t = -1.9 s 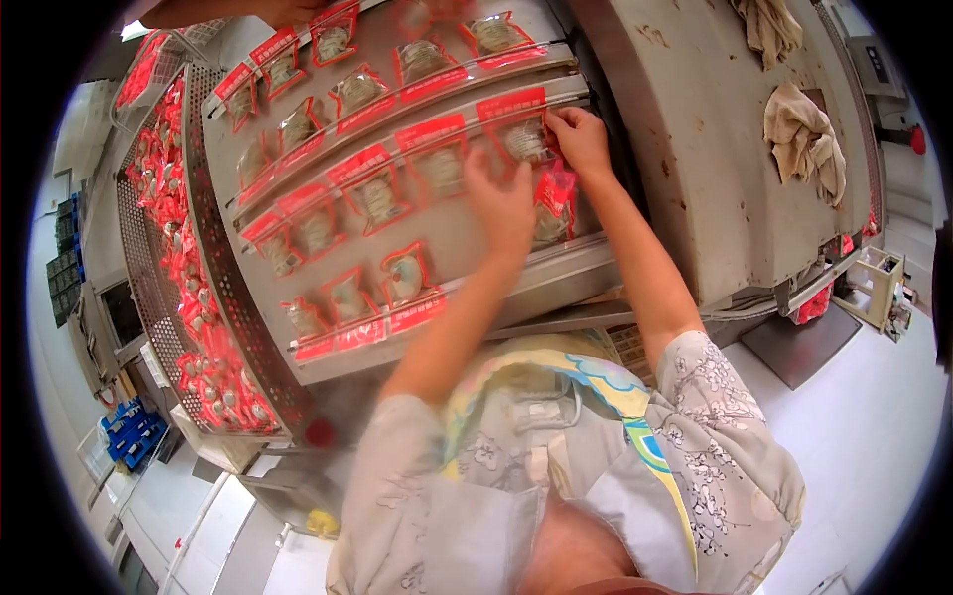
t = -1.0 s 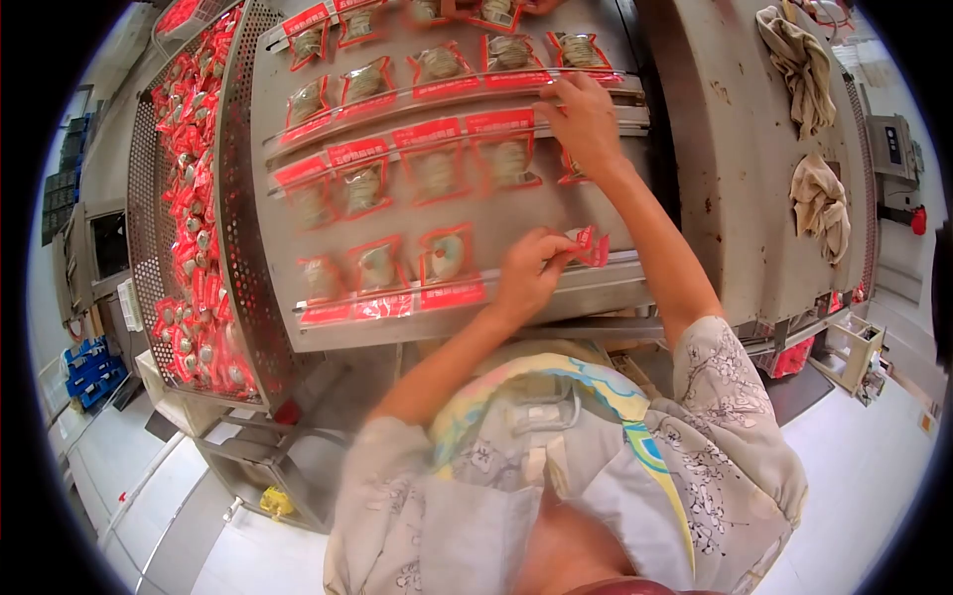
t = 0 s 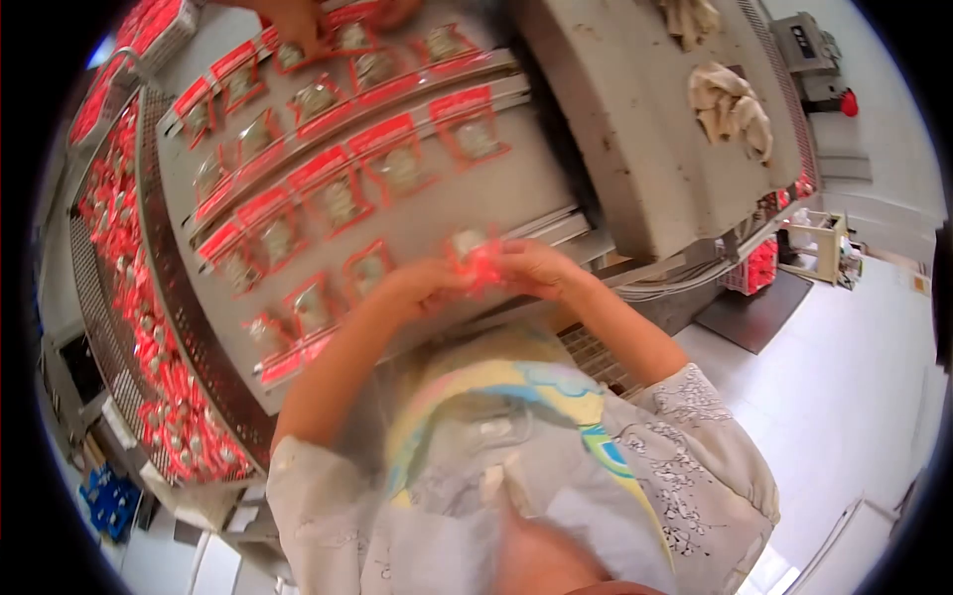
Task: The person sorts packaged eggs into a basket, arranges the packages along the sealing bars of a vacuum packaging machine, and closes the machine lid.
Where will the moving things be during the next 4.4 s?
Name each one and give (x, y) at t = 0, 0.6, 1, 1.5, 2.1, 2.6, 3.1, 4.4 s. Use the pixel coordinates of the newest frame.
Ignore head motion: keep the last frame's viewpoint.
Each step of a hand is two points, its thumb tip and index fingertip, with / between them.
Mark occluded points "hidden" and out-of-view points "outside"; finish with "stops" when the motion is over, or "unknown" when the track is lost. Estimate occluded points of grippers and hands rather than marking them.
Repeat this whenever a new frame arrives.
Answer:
red egg packet: (475, 256) (429, 224) (434, 224) (438, 241) stops
left hand: (469, 275)/(467, 279) (420, 272)/(398, 245) (419, 268)/(401, 248) (401, 265)/(394, 242) (445, 305)/(454, 286) (445, 281)/(463, 269) (471, 300)/(486, 273) (678, 356)/(672, 369)
right hand: (487, 250)/(480, 257) (454, 239)/(474, 231) (470, 242)/(473, 229) (473, 248)/(481, 242) (474, 232)/(479, 228) (565, 377)/(566, 370) (679, 459)/(679, 456) (714, 407)/(715, 409)

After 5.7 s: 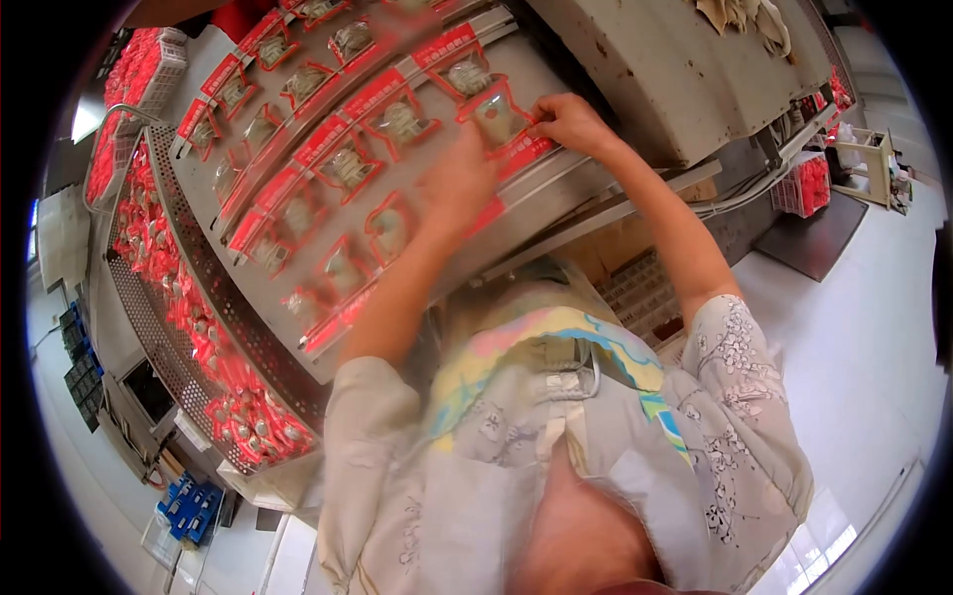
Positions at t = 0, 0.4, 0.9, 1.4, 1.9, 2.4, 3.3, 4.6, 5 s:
red egg packet: (502, 125) (511, 132) (520, 139) (517, 143) (516, 147) (531, 151) (531, 157) hidden hidden
steel vacuum machine lid: (688, 59) (688, 59) (688, 59) (688, 59) (688, 59) (688, 59) outside outside (357, 110)
left hand: (503, 163)/(477, 131) (500, 161)/(480, 142) (521, 169)/(511, 153) (537, 205)/(544, 180) (515, 211)/(515, 189) (525, 202)/(527, 200) (613, 268)/(608, 258) (763, 421)/(723, 437) (468, 419)/(434, 419)
right hand: (531, 134)/(535, 123) (541, 139)/(546, 131) (539, 135)/(550, 129) (554, 129)/(558, 119) (548, 186)/(547, 181) (563, 193)/(561, 180) (824, 145)/(823, 122) (859, 265)/(865, 266) (619, 307)/(621, 288)

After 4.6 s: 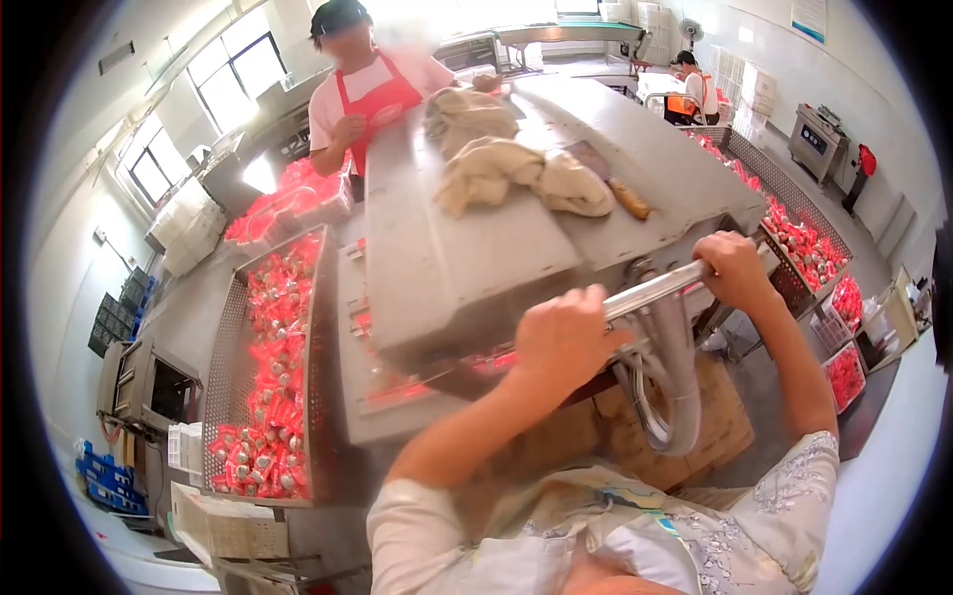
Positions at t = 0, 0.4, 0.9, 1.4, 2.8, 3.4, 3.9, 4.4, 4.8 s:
steel vacuum machine lid: (529, 201) (462, 273) (466, 297) (589, 196) stops
bunch of sealed egg packets: hidden (697, 265) (697, 265) (697, 265) (711, 256) (787, 217) (797, 226) hidden hidden
left hand: (630, 332)/(588, 322) (458, 399)/(434, 411) (441, 410)/(431, 421) (622, 319)/(610, 301) (698, 239)/(696, 245) (790, 201)/(785, 204) (810, 249)/(810, 236) (812, 240)/(811, 225) (723, 220)/(713, 200)
right hand: (707, 266)/(706, 260) (576, 374)/(579, 363) (546, 402)/(555, 390) (680, 343)/(674, 307) (729, 213)/(716, 233) (800, 207)/(795, 209) (809, 233)/(818, 236) (814, 235)/(817, 238) (759, 209)/(754, 194)

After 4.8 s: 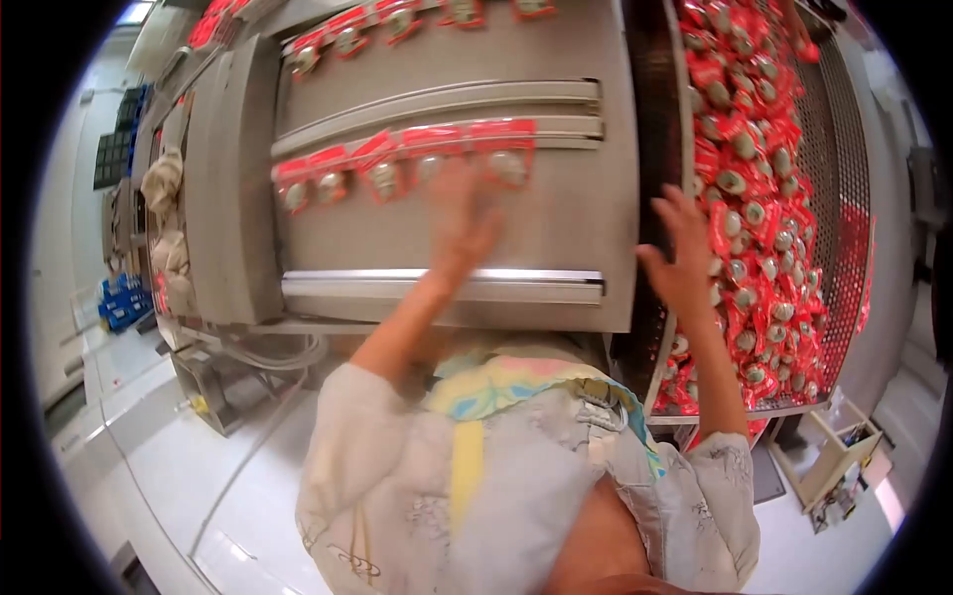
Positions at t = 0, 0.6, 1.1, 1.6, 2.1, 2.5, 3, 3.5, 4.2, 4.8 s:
bunch of sealed egg packets: (405, 164) (396, 168) (417, 201) (480, 235) (760, 372) (762, 366) (766, 353) (766, 353) hidden hidden
left hand: (498, 210)/(474, 166) (360, 185)/(316, 177) (359, 227)/(339, 200) (438, 214)/(474, 203) (762, 405)/(769, 379) (759, 395)/(771, 366) (730, 408)/(760, 382) (744, 375)/(755, 377) (588, 418)/(605, 416) (500, 449)/(513, 442)
right hand: (642, 244)/(660, 201) (404, 194)/(412, 159) (445, 195)/(469, 176) (518, 224)/(501, 222) (800, 378)/(811, 379) (780, 391)/(788, 387) (753, 417)/(764, 408) (728, 409)/(751, 402) (549, 440)/(562, 436) (451, 484)/(459, 484)

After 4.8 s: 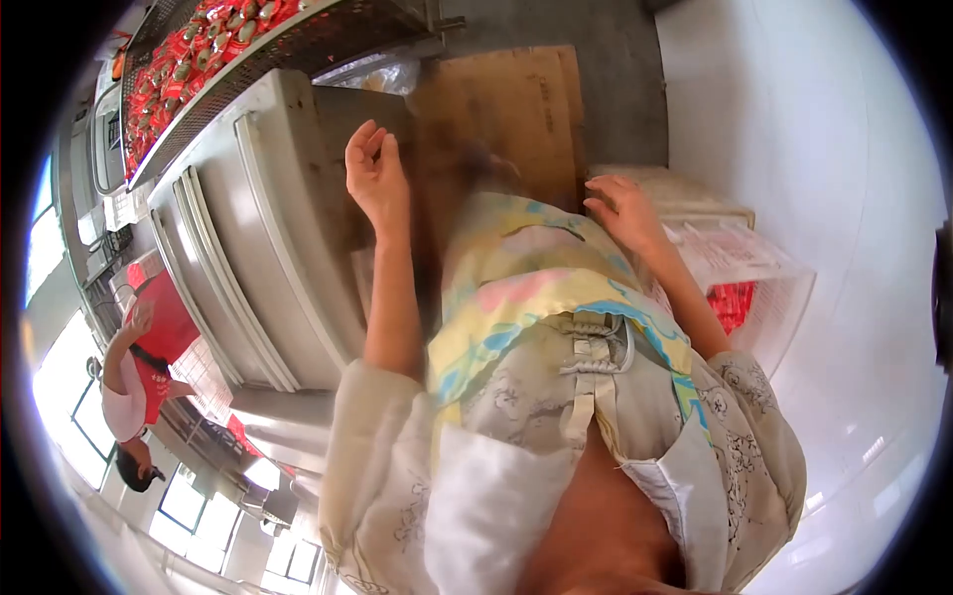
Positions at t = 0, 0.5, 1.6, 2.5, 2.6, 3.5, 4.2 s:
bunch of red egg packets: hidden hidden (719, 362) (714, 335) (717, 338) (708, 326) (747, 367)
left hand: (388, 137)/(372, 124) (494, 190)/(477, 169) (690, 361)/(725, 326) (682, 324)/(687, 320) (682, 323)/(686, 319) (701, 324)/(717, 310) (747, 365)/(752, 354)
right hand: (590, 202)/(593, 188) (642, 294)/(644, 279) (685, 364)/(710, 357) (702, 341)/(706, 343) (709, 346)/(713, 349) (708, 327)/(716, 326) (751, 372)/(757, 367)

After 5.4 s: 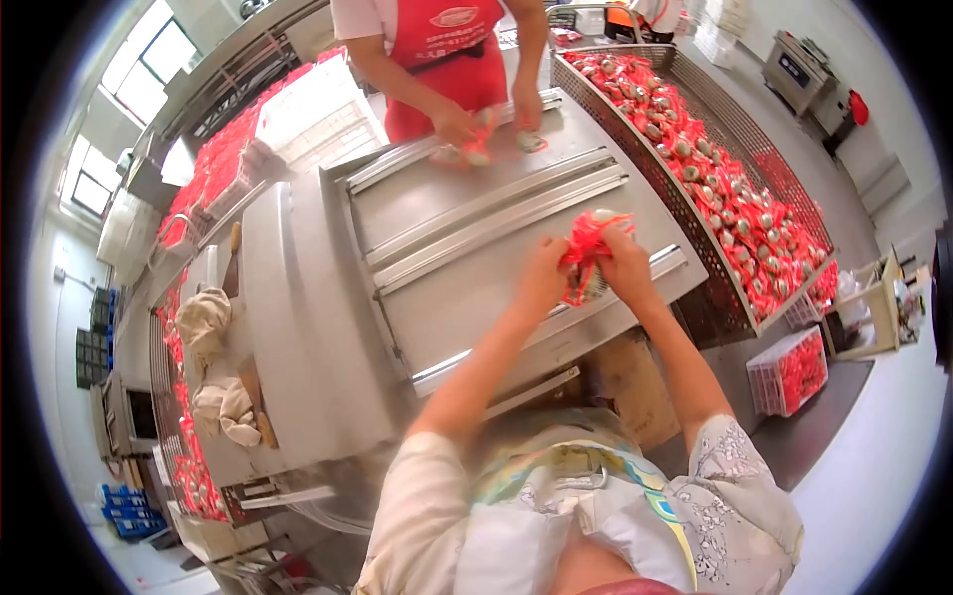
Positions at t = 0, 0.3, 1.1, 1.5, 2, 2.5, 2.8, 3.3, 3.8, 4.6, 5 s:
bunch of red egg packets: (591, 253) (572, 242) (562, 240) stops
red egg packet: hidden hidden (526, 269) (476, 281) (443, 301) (437, 286) (431, 285) (421, 286) stops
red egg packet: hidden hidden hidden hidden (529, 269) (529, 269) (529, 269) (529, 269) (521, 277) (485, 327) (498, 329)
left hand: (569, 267)/(572, 253) (559, 242)/(554, 227) (505, 272)/(504, 268) (451, 286)/(452, 285) (413, 311)/(413, 315) (401, 290)/(400, 295) (404, 292)/(390, 297) (448, 285)/(438, 283) (515, 282)/(513, 276) (448, 340)/(441, 349) (493, 339)/(494, 338)
right hand: (599, 252)/(600, 238) (579, 227)/(571, 210) (602, 220)/(610, 197) (492, 281)/(492, 263) (438, 283)/(449, 290) (437, 268)/(441, 278) (420, 256)/(425, 252) (451, 253)/(450, 243) (537, 258)/(536, 251) (495, 327)/(498, 340) (499, 336)/(506, 345)

